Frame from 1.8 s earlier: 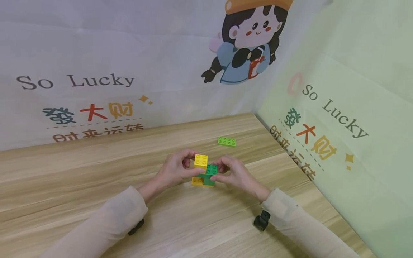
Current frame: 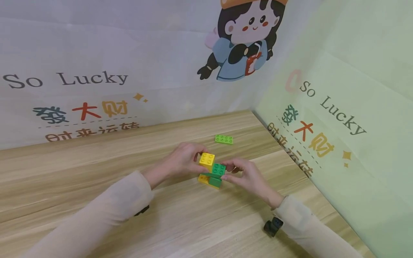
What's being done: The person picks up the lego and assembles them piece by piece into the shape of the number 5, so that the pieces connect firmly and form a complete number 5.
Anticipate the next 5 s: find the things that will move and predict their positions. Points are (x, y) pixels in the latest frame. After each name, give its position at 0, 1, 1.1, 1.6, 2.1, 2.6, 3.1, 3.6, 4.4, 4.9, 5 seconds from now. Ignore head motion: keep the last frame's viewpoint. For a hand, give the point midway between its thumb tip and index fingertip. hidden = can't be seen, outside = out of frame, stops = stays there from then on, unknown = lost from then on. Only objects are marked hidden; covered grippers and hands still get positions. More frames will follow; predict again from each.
lime green flat lego plate: (224, 139) (224, 139) (224, 139) (224, 139) (224, 139) (224, 139) (224, 140) (226, 145) (217, 159) (213, 159) (213, 158)
right hand: (215, 169) (214, 172) (214, 172) (214, 171) (224, 147) (218, 137) (216, 139) (220, 144) (213, 161) (209, 161) (208, 161)

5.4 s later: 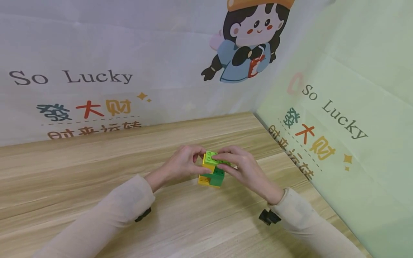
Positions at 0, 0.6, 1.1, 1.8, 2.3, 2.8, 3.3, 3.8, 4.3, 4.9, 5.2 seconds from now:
right hand: (210, 161) (209, 161) (210, 161) (209, 161) (210, 162) (211, 161) (211, 161) (220, 158) (220, 169) stops

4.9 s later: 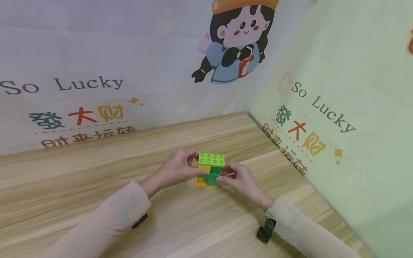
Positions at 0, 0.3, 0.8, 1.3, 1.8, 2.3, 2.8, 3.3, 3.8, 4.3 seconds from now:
yellow and dark green lego assembly: (208, 175) (208, 175) (208, 174) (208, 169) (208, 163) (207, 161) (207, 164) (207, 169) (207, 168) (207, 163)
lime green flat lego plate: (212, 159) (212, 159) (211, 159) (210, 148) (208, 141) (207, 140) (209, 142) (210, 148) (211, 147) (207, 142)
left hand: (201, 165) (201, 166) (201, 165) (200, 155) (198, 146) (197, 145) (200, 148) (200, 152) (199, 152) (198, 148)
right hand: (212, 172) (212, 171) (212, 171) (212, 165) stops

